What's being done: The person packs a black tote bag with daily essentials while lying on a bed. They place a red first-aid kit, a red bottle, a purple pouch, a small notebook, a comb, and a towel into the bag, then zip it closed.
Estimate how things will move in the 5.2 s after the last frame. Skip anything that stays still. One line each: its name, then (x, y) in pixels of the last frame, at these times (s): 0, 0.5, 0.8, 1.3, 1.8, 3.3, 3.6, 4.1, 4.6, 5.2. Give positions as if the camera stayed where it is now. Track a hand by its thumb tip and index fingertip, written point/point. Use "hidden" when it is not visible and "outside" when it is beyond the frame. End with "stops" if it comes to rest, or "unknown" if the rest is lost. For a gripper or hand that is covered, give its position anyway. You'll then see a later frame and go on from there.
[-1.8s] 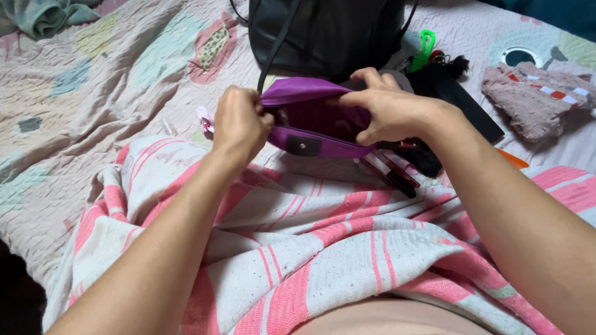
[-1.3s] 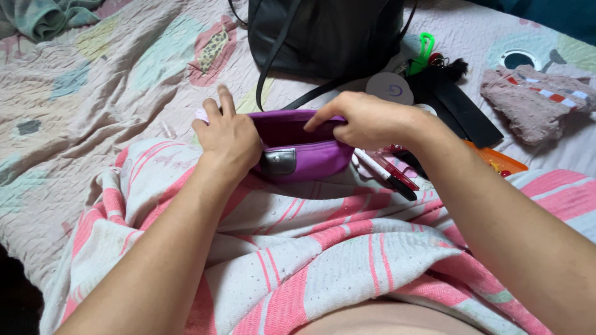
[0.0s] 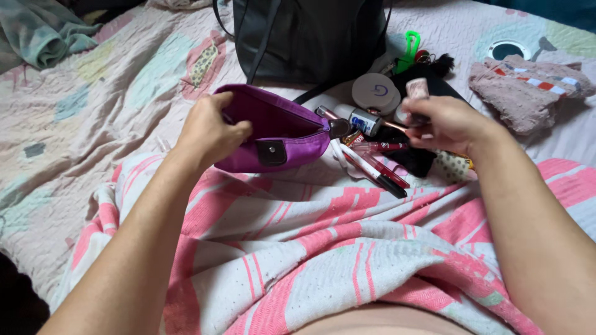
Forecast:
purple zip pouch: (272, 130) (295, 134) (274, 150) (276, 147) (277, 147) (278, 143) (274, 145) (268, 147) stops
small beige makeup bottle with black cap: (418, 100) (303, 123) (289, 145) (234, 157) stops
dark red lip gloss with silver cap: (385, 146) (379, 148) (376, 149) (371, 151) (384, 87) hidden hidden hidden hidden hidden
red lip tint tube: (386, 170) (386, 170) (386, 170) (386, 170) (386, 170) (320, 85) hidden hidden hidden hidden
white and red-black makeup pencils: (372, 170) (372, 170) (372, 170) (372, 170) (372, 170) (372, 170) (372, 170) (372, 141) (260, 143) (286, 170)
left hand: (238, 127)/(232, 103) (271, 127)/(273, 99) (254, 145)/(246, 117) (225, 129)/(229, 114) (224, 130)/(229, 117) (245, 148)/(242, 108) (237, 154)/(233, 117) (227, 152)/(226, 117) (223, 138)/(223, 121) (222, 154)/(222, 124)
right hand: (410, 101)/(406, 106) (306, 136)/(294, 118) (303, 154)/(296, 132) (366, 165)/(368, 143) (378, 100)/(360, 92) (327, 85)/(323, 77) (321, 115)/(322, 107) (371, 155)/(368, 152) (281, 140)/(270, 132) (333, 164)/(337, 154)

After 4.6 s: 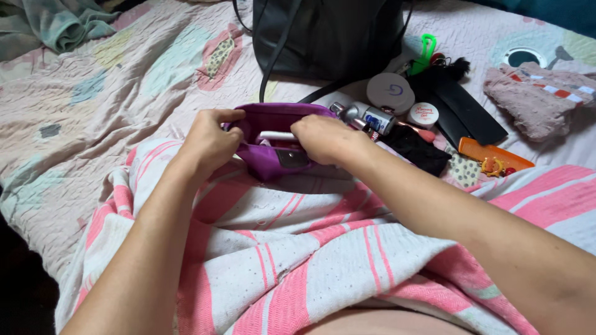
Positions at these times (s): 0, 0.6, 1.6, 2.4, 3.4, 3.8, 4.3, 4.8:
purple zip pouch: (281, 142) (282, 142) (298, 132) (301, 149) (298, 143) stops
white and red-black makeup pencils: (279, 137) (305, 164) stops
mauve lip gloss tube: (346, 115) (346, 115) hidden (356, 66) (315, 145) stops
flat pale pink packet: (388, 162) (388, 162) (388, 162) (388, 162) (388, 162) (388, 162) (381, 152) (435, 40)
left hand: (241, 130)/(242, 113) (239, 146)/(240, 116) (252, 121)/(269, 110) (255, 151)/(267, 117) (254, 135)/(267, 103) (256, 133)/(268, 99) (255, 136)/(267, 103) (254, 136)/(262, 108)
right hand: (298, 135)/(288, 126) (348, 162)/(352, 153) (323, 145)/(311, 114) (359, 85)/(358, 84) (379, 124)/(382, 116) (340, 104)/(342, 94) (390, 156)/(389, 137) (417, 74)/(402, 58)

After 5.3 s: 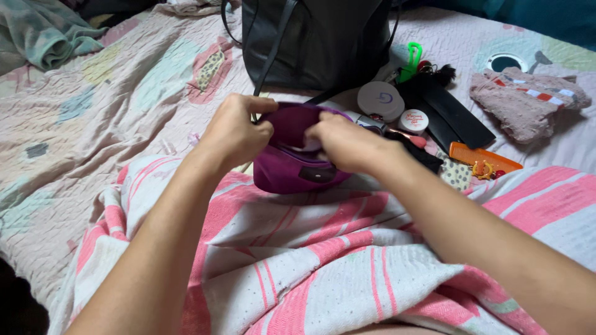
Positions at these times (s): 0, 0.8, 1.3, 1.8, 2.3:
flat pale pink packet: (307, 145) (298, 131) hidden hidden hidden
black fabric headband: (419, 154) (460, 89) (417, 83) (372, 106) (311, 77)
left hand: (263, 125)/(271, 105) (267, 120)/(264, 97) (350, 69)/(348, 88) (374, 74)/(365, 81) (219, 15)/(230, 30)
right hand: (320, 155)/(305, 141) (494, 39)/(467, 38) (482, 39)/(477, 26) (377, 50)/(363, 82) (389, 114)/(396, 138)

